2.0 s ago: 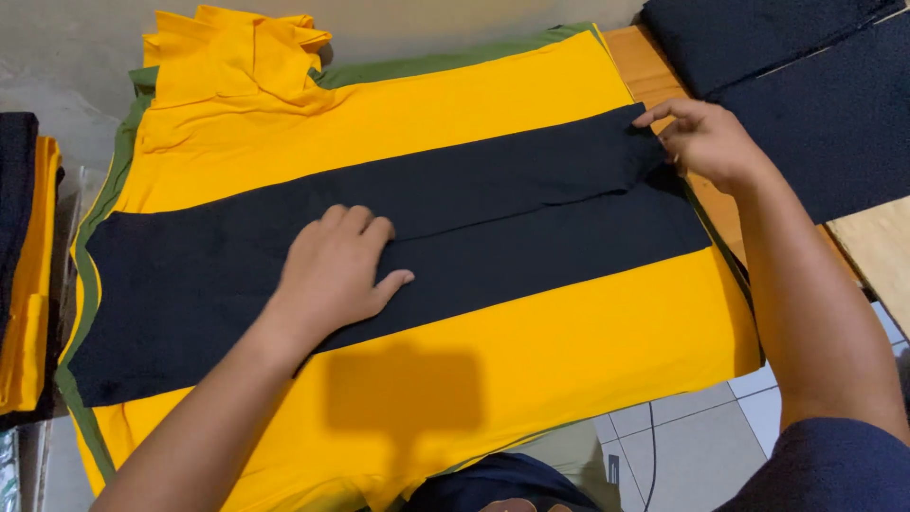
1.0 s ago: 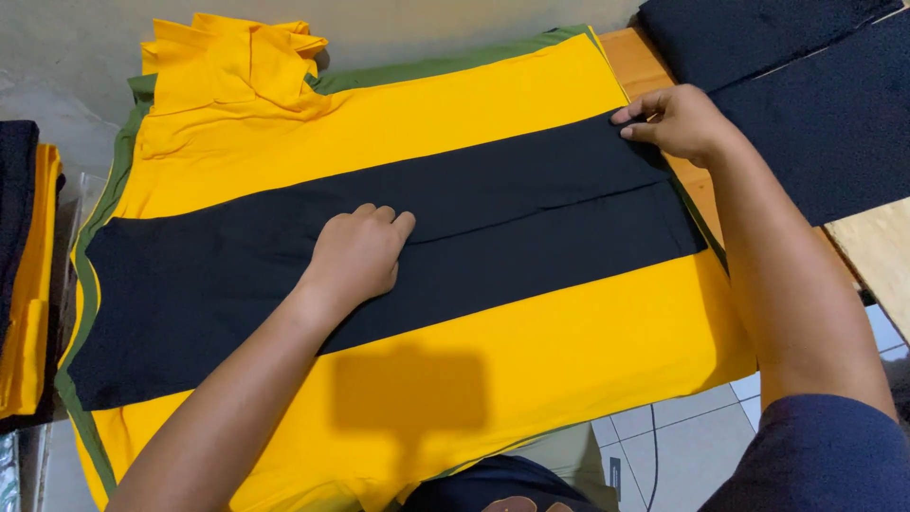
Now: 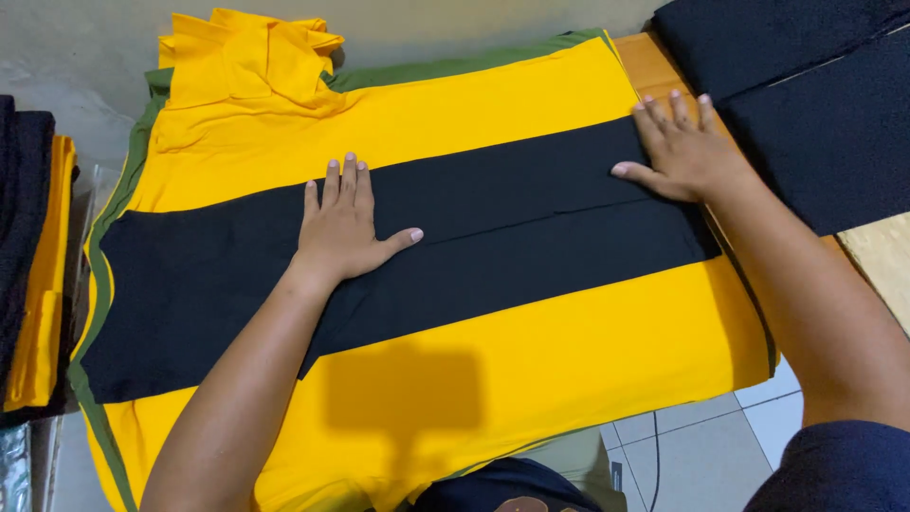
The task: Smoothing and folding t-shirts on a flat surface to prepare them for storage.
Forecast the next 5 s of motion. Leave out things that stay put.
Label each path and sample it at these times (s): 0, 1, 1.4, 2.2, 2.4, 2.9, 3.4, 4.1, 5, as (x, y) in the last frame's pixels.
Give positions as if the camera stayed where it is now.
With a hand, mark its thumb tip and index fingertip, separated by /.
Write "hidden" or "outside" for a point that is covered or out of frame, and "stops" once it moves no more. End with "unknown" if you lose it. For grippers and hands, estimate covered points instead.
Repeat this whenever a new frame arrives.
black t-shirt folded lengthwise: (434, 239) (432, 254) (428, 252) (431, 245) (425, 244) (417, 250) (420, 254) (420, 255) (427, 252)
left hand: (416, 228)/(364, 171) (181, 208)/(167, 175) (134, 215)/(154, 208) (212, 218)/(187, 197) (119, 234)/(133, 210) (128, 223)/(133, 214) (117, 223)/(129, 220) (143, 230)/(155, 228) (251, 220)/(224, 203)
right hand: (611, 167)/(636, 111) (469, 228)/(471, 156) (406, 275)/(381, 207) (363, 235)/(355, 192) (349, 248)/(340, 201) (273, 346)/(286, 349) (284, 365)/(287, 356) (293, 306)/(297, 284) (358, 213)/(359, 199)

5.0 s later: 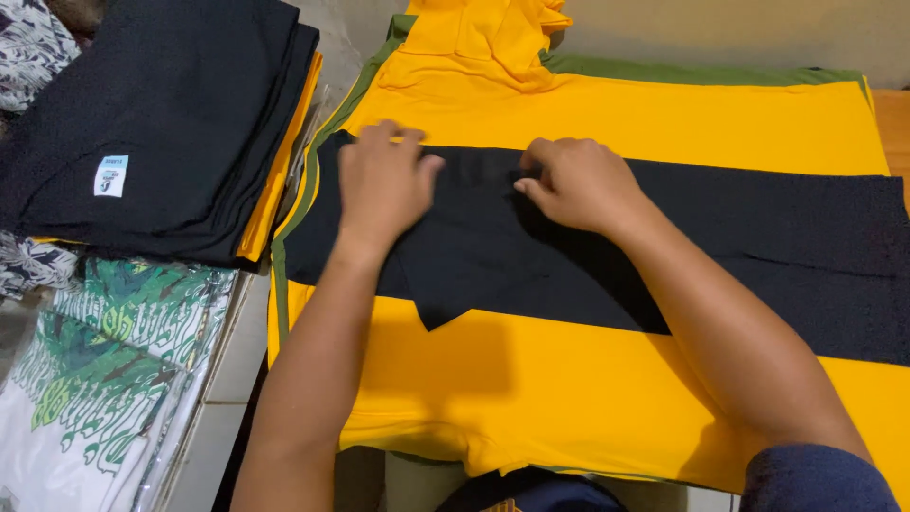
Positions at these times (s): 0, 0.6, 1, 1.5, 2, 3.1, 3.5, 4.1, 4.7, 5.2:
black t-shirt folded lengthwise: (586, 242) (544, 228) (553, 225) (553, 229) (573, 229) (565, 229) (566, 231) (565, 226) (560, 235) (572, 240)
left hand: (435, 162)/(417, 141) (533, 270)/(520, 219) (514, 262)/(512, 226) (501, 267)/(502, 240) (506, 215)/(509, 197) (513, 209)/(525, 200) (508, 219)/(526, 207) (598, 231)/(585, 167) (514, 159)/(494, 127) (417, 168)/(398, 132)
right hand: (533, 184)/(535, 171) (828, 203)/(892, 201) (853, 193)/(894, 187) (862, 190)/(887, 180) (700, 245)/(702, 208) (899, 226)/(881, 207) outside/(883, 222) (661, 200)/(676, 143) (800, 202)/(853, 151) (532, 216)/(546, 148)

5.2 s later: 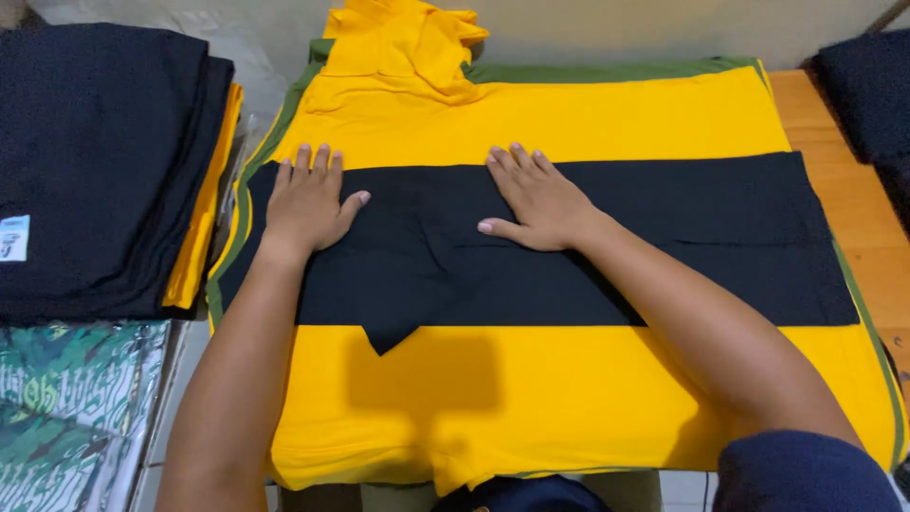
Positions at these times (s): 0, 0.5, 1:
left hand: (364, 189)/(343, 155) (342, 190)/(339, 174) (388, 281)/(375, 253)
right hand: (484, 225)/(490, 157) (486, 227)/(497, 163) (468, 282)/(465, 233)

